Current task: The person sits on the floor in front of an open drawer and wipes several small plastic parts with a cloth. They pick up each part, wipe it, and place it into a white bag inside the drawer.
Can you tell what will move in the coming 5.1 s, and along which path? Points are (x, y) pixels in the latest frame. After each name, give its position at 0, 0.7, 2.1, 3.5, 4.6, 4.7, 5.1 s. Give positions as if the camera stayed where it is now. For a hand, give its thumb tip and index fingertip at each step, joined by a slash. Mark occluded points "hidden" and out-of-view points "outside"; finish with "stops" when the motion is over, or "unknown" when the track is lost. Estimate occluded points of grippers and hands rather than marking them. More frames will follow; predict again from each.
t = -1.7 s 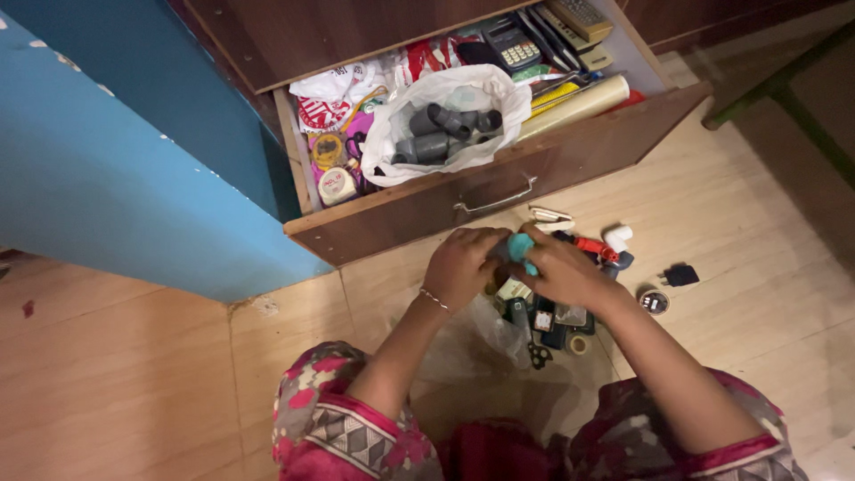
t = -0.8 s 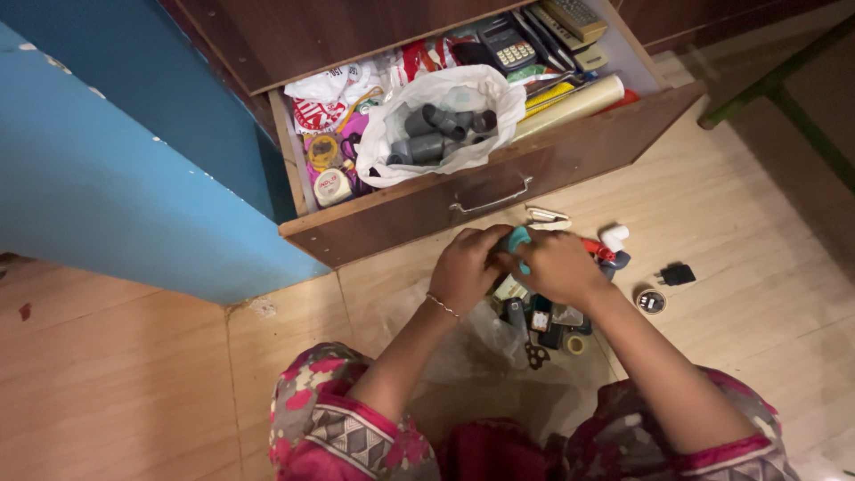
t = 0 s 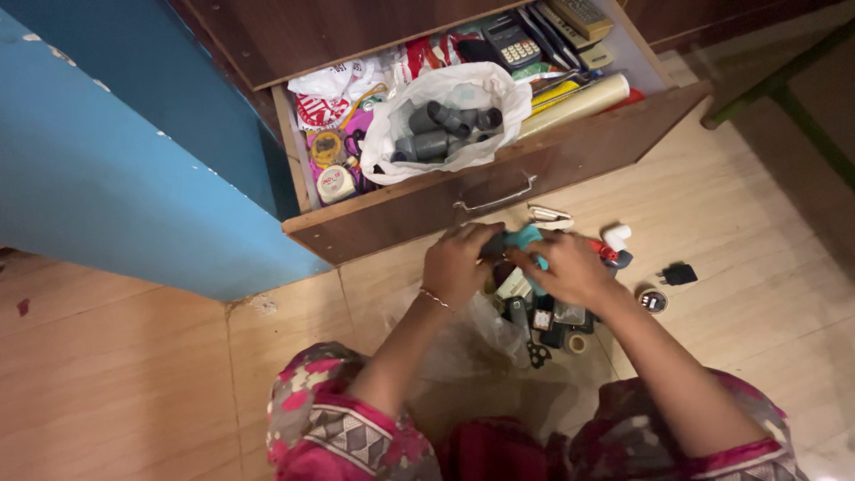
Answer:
teal cloth: (528, 250) (529, 222) (527, 263) (514, 215) (528, 257) (530, 263) (547, 273)
gray plastic pipe tee fitting: (496, 246) (488, 231) (505, 224) (485, 203) (502, 200) (499, 204) (501, 215)
left hand: (491, 255)/(500, 229) (488, 236)/(479, 231) (516, 251)/(490, 210) (484, 226)/(495, 225) (505, 222)/(505, 228) (493, 221)/(491, 230) (501, 241)/(482, 233)
right hand: (519, 261)/(520, 254) (518, 250)/(516, 231) (520, 223)/(516, 218) (516, 264)/(509, 233) (526, 219)/(520, 220) (509, 236)/(504, 234) (528, 229)/(521, 240)

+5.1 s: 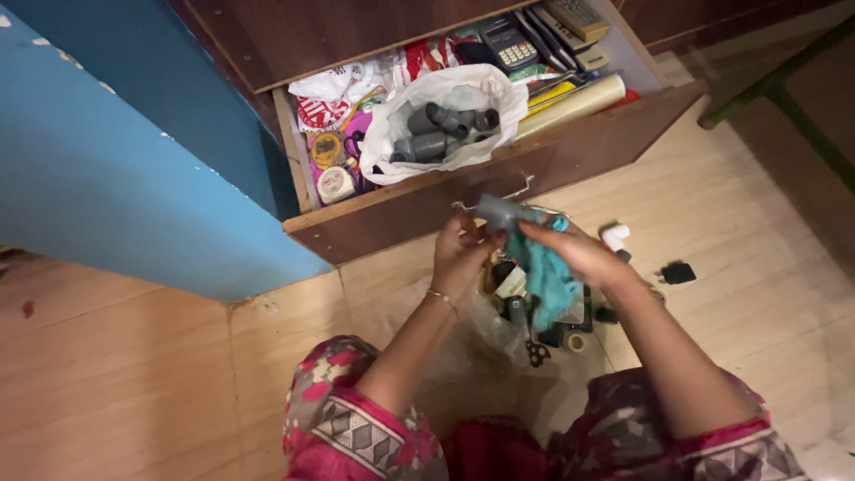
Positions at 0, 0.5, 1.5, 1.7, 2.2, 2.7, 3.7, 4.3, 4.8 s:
teal cloth: (545, 271) (552, 271) (516, 221) (521, 217) (549, 276) (530, 236) (531, 227) (532, 257) (533, 249)
gray plastic pipe tee fitting: (500, 214) (509, 227) (489, 204) (495, 214) (518, 219) (503, 223) (489, 216) (493, 228) (496, 235)
left hand: (499, 239)/(481, 231) (503, 240)/(494, 247) (496, 225)/(477, 211) (508, 242)/(488, 227) (510, 236)/(500, 204) (494, 236)/(500, 209) (473, 203)/(476, 208) (495, 254)/(521, 222) (511, 245)/(499, 214)
right hand: (526, 227)/(519, 239) (515, 254)/(512, 242) (527, 260)/(530, 246) (520, 258)/(532, 237) (514, 250)/(522, 237) (512, 261)/(515, 245) (521, 246)/(519, 236) (509, 264)/(509, 258) (513, 243)/(507, 232)

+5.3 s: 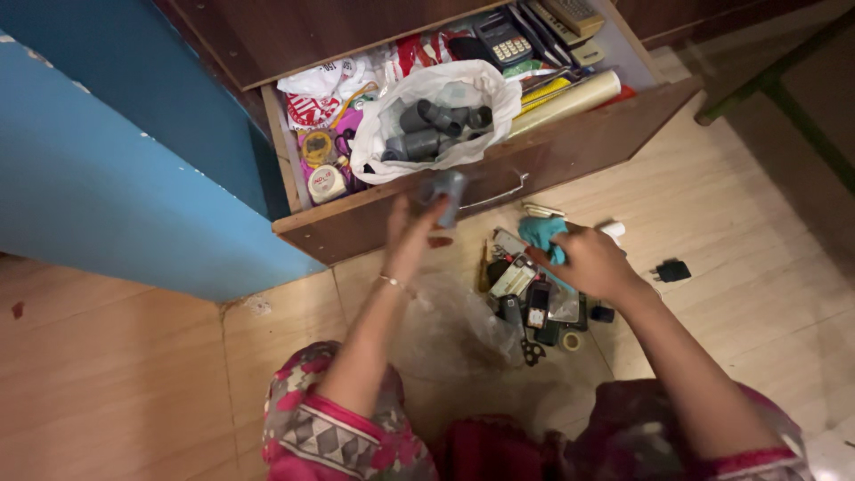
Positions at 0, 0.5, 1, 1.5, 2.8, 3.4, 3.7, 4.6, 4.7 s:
teal cloth: (544, 238) (584, 231) (582, 226) (599, 226) (704, 284) (688, 274) (669, 274) (533, 194) (526, 192)
gray plastic pipe tee fitting: (444, 194) (411, 115) (415, 121) stops
black keypad mobile phone: (537, 305) (537, 305) (537, 305) (537, 305) (541, 297) (546, 299) (551, 307) (514, 242) (506, 227)
left hand: (444, 199)/(428, 191) (416, 127)/(400, 102) (449, 132)/(438, 104) (468, 164)/(468, 134) (554, 319)/(539, 308) (549, 314)/(538, 299) (558, 298)/(556, 288) (510, 255)/(512, 233) (504, 239)/(499, 218)
right hand: (530, 257)/(561, 260) (572, 245)/(592, 245) (572, 241)/(584, 237) (583, 241)/(599, 239) (681, 290)/(714, 295) (666, 286)/(689, 288) (652, 285)/(672, 284) (526, 212)/(520, 196) (517, 209)/(512, 203)

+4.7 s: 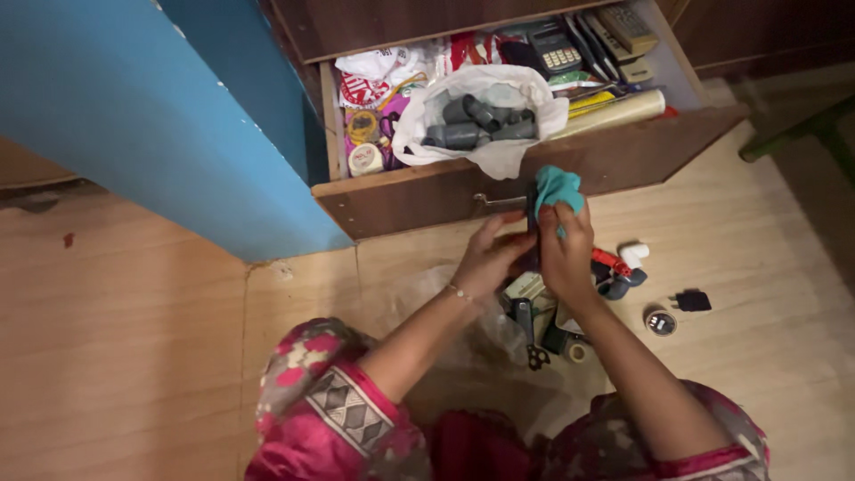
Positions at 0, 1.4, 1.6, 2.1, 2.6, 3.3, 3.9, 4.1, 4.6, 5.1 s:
teal cloth: (558, 191) (518, 196) (530, 205) (511, 217) (492, 230) (542, 199) (487, 226) (500, 220) (558, 196) (522, 219)
black keypad mobile phone: (533, 223) (477, 171) (477, 179) (464, 193) (474, 190) (526, 226) (477, 193) (493, 190) (529, 220) (497, 197)
left hand: (529, 236)/(527, 215) (490, 199)/(472, 182) (497, 195)/(488, 186) (491, 191)/(473, 174) (458, 185)/(483, 197) (514, 214)/(527, 211) (454, 188)/(486, 200) (469, 191)/(501, 206) (545, 228)/(536, 222) (504, 195)/(499, 194)
right hand: (547, 206)/(543, 200) (512, 220)/(509, 201) (522, 215)/(522, 199) (506, 236)/(506, 215) (491, 270)/(482, 244) (533, 213)/(535, 201) (482, 255)/(476, 232) (498, 240)/(490, 219) (561, 182)/(554, 187) (515, 219)/(508, 216)

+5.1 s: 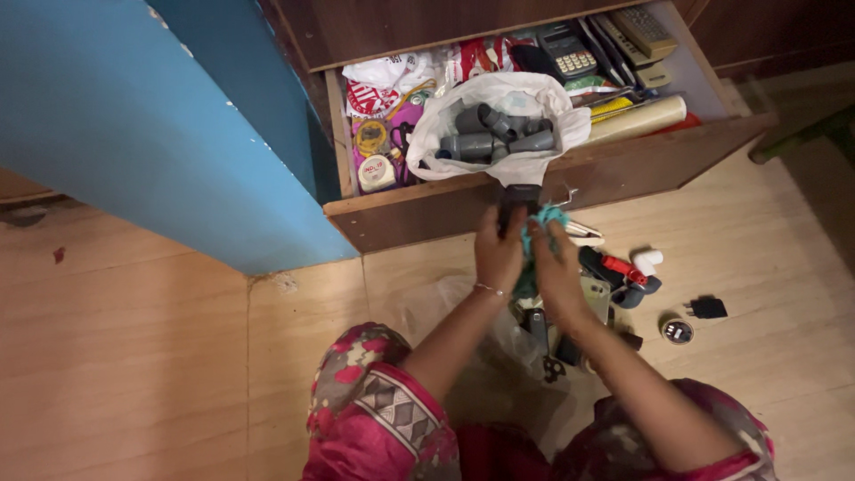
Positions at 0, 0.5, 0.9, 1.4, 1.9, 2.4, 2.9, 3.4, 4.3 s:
teal cloth: (542, 230) (539, 232) (577, 202) (525, 233) (546, 226) (554, 201) (537, 217) (509, 244) (556, 214)
black keypad mobile phone: (517, 208) (520, 204) (546, 239) (515, 199) (516, 206) (539, 228) (515, 202) (478, 205) (536, 247)
left hand: (523, 206)/(517, 204) (505, 208)/(512, 194) (540, 226)/(550, 221) (505, 198)/(530, 210) (501, 200)/(516, 206) (537, 216)/(548, 204) (516, 207)/(519, 189) (460, 192)/(485, 185) (529, 242)/(540, 235)
right hand: (535, 231)/(527, 227) (529, 251)/(527, 241) (563, 209)/(563, 206) (516, 259)/(516, 232) (538, 232)/(534, 223) (549, 217)/(544, 203) (532, 235)/(524, 216) (507, 272)/(507, 253) (548, 220)/(539, 224)

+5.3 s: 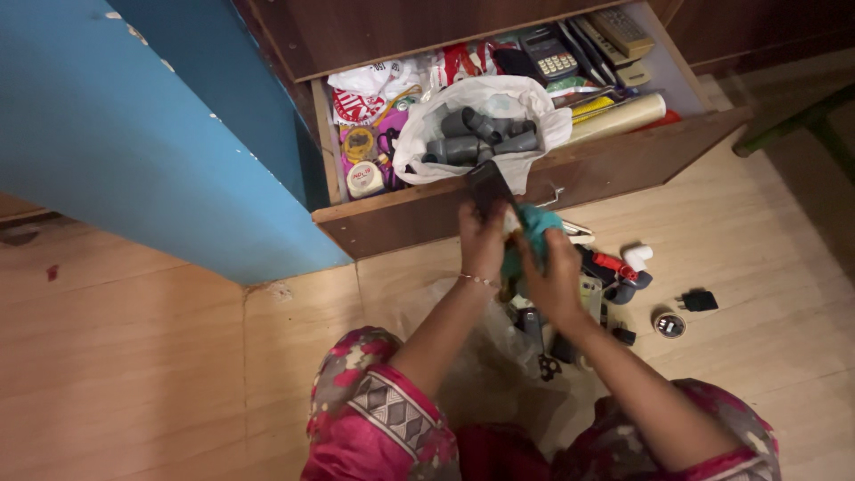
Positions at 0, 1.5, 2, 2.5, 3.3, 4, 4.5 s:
teal cloth: (534, 231) (520, 217) (558, 205) (548, 214) (509, 236) (577, 267) (584, 291)
black keypad mobile phone: (493, 195) (514, 252) (524, 222) (516, 212) (485, 195) (461, 201) (432, 161)
left hand: (501, 201)/(492, 194) (500, 210)/(535, 228) (522, 224)/(528, 217) (512, 219)/(519, 219) (482, 206)/(483, 199) (473, 217)/(467, 199) (424, 163)/(433, 162)
right hand: (524, 238)/(533, 232) (518, 245)/(516, 224) (553, 202)/(551, 207) (539, 223)/(538, 212) (500, 275)/(492, 259) (586, 289)/(586, 275) (596, 309)/(595, 296)

